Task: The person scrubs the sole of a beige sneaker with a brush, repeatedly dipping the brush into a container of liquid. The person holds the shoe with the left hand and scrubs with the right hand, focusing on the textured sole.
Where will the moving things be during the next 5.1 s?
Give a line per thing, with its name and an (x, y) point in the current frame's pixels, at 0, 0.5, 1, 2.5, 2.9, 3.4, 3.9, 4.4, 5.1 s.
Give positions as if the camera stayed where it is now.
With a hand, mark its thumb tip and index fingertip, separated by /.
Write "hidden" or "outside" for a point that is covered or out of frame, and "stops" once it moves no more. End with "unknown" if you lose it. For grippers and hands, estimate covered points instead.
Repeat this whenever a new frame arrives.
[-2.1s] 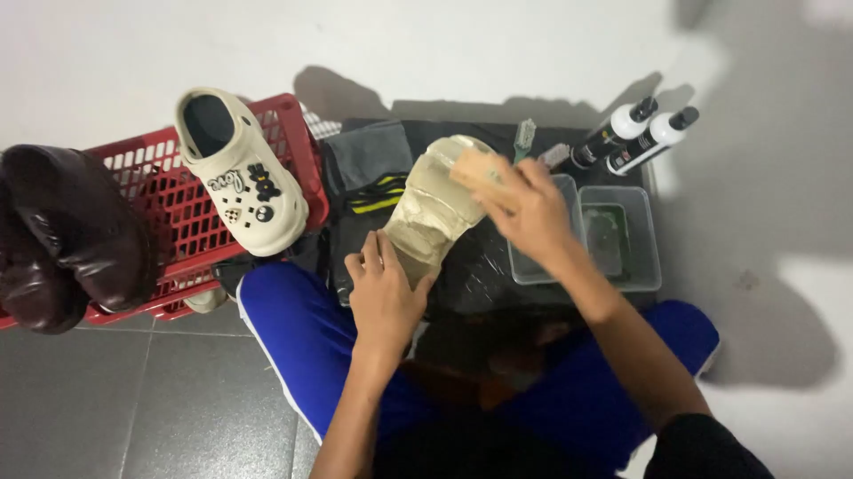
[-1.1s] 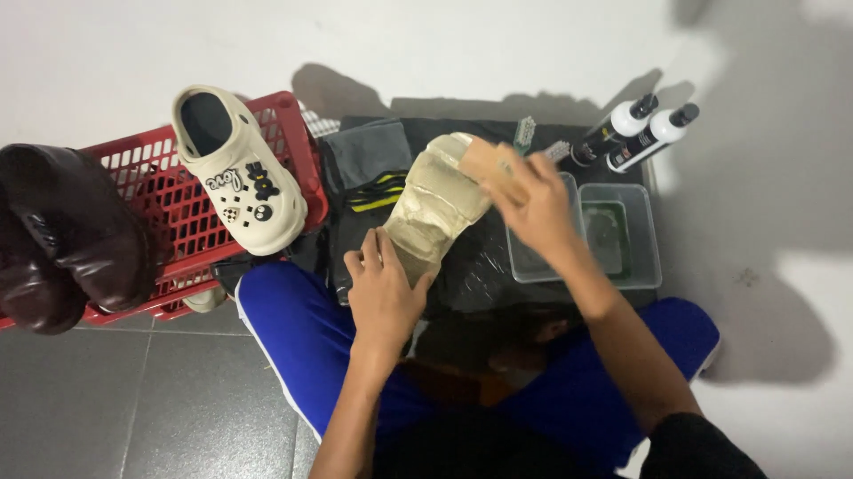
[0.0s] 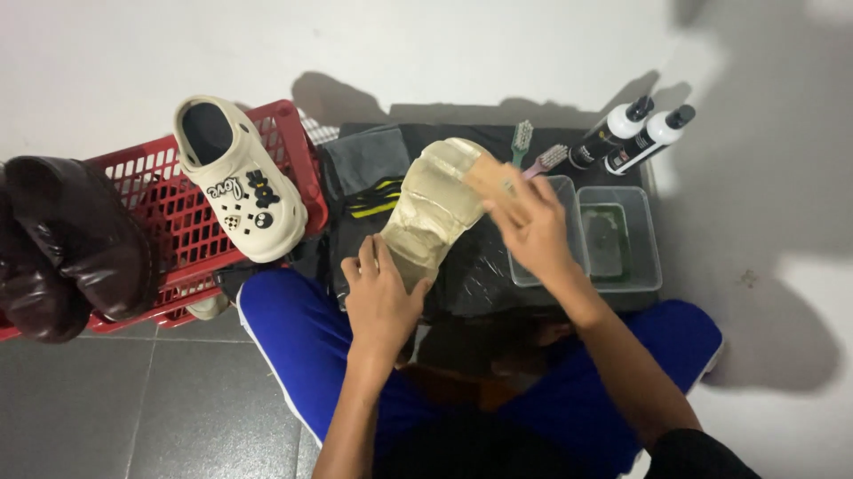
wooden scrub brush: (500, 188) (516, 175) (497, 193) (510, 204) (511, 201) (513, 199) (503, 208) (510, 179) (480, 189)
right hand: (484, 202)/(502, 168) (504, 187)/(523, 158) (486, 209)/(504, 175) (497, 214)/(515, 182) (500, 212)/(519, 181) (500, 213)/(522, 179) (489, 221)/(510, 188) (493, 194)/(520, 164) (466, 205)/(484, 174)

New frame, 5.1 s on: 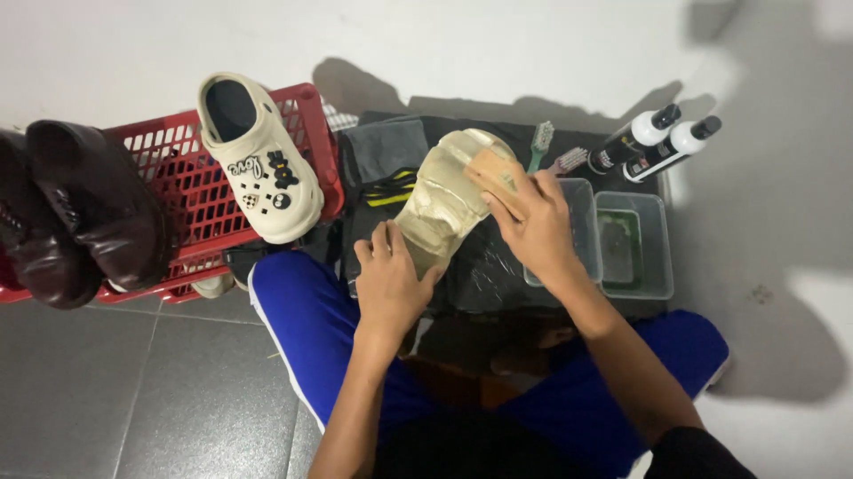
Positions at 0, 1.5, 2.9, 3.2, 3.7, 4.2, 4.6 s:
wooden scrub brush: (500, 181) (491, 150) (486, 138) (484, 133) (468, 146) (476, 140) (476, 156)
right hand: (484, 197)/(505, 166) (480, 164)/(495, 131) (477, 154)/(493, 118) (474, 147)/(492, 116) (463, 163)/(470, 124) (470, 156)/(479, 127) (469, 173)/(477, 138)

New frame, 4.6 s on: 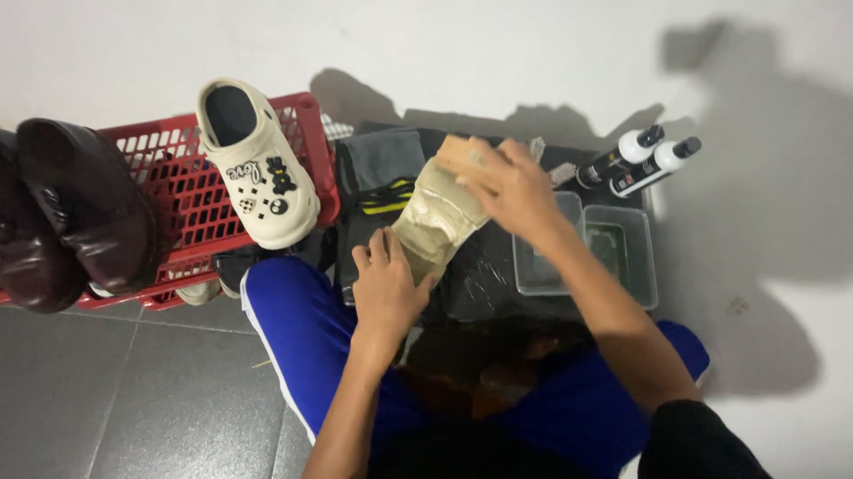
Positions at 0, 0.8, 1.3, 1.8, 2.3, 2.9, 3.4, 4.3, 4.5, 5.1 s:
wooden scrub brush: (472, 162) (491, 156) (496, 161) (487, 175) (503, 164) (499, 171) (476, 200) (481, 205) (496, 186) (493, 194)
right hand: (465, 179)/(474, 146) (484, 169)/(493, 137) (490, 173)/(501, 139) (481, 196)/(490, 159) (499, 177)/(511, 145) (493, 183)/(506, 153) (467, 220)/(477, 183) (474, 224)/(482, 189) (486, 200)/(502, 171) (483, 207)/(501, 175)

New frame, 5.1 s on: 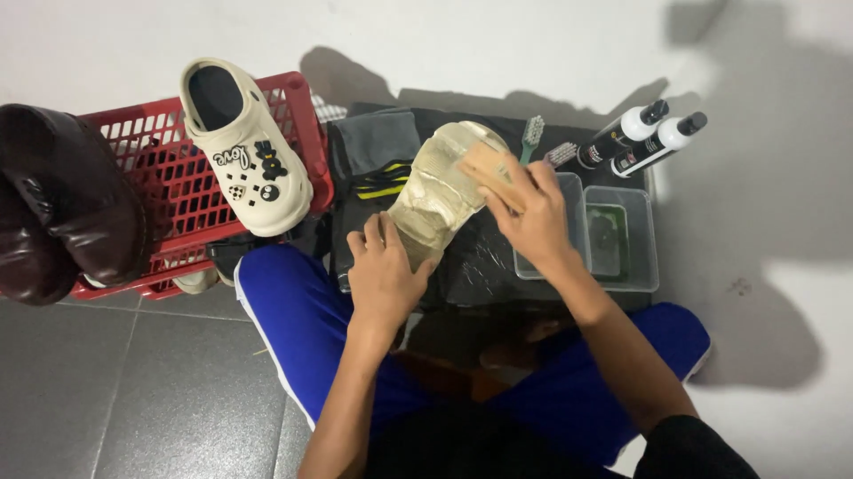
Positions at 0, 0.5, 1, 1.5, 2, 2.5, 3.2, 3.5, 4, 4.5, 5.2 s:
wooden scrub brush: (494, 176) (478, 203) (461, 213) (453, 224) (455, 210) (452, 201) (508, 161) (497, 181) (472, 192) (478, 161) (447, 162)
right hand: (484, 190)/(503, 156) (469, 215)/(478, 183) (457, 225)/(461, 195) (447, 238)/(450, 205) (450, 223)/(461, 192) (446, 217)/(457, 184) (496, 171)/(511, 141) (483, 196)/(503, 165) (461, 210)/(475, 173) (467, 173)/(483, 143) (441, 183)/(451, 149)

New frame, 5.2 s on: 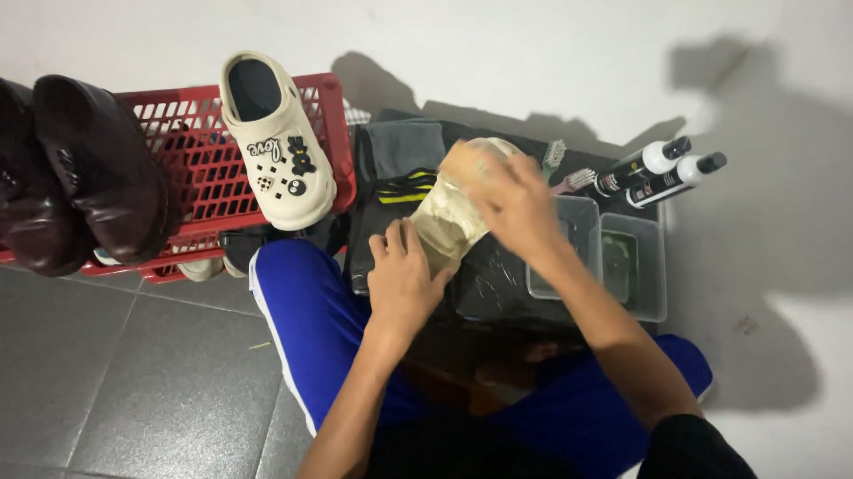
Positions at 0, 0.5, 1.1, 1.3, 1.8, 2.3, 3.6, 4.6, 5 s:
wooden scrub brush: (476, 172) (487, 157) (496, 161) (504, 152) (511, 149) (517, 173) (561, 168) (560, 151) (542, 157)
right hand: (467, 192)/(481, 159) (479, 174)/(494, 144) (488, 175)/(504, 140) (496, 170)/(510, 135) (501, 165)/(516, 135) (504, 193)/(520, 157) (547, 178)/(567, 152) (551, 156)/(567, 137) (536, 163)/(549, 136)

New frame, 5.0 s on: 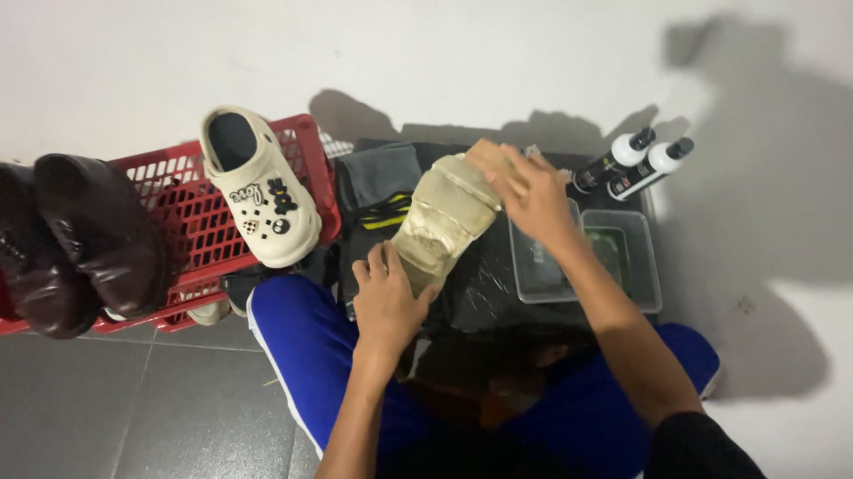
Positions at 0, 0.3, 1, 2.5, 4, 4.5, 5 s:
wooden scrub brush: (497, 168) (496, 162) (495, 163) (526, 177) (489, 156) (498, 153) (504, 148)
right hand: (491, 174)/(500, 147) (489, 171)/(499, 142) (487, 175)/(496, 141) (513, 191)/(528, 159) (483, 161)/(490, 137) (485, 160)/(500, 134) (496, 154)/(507, 129)

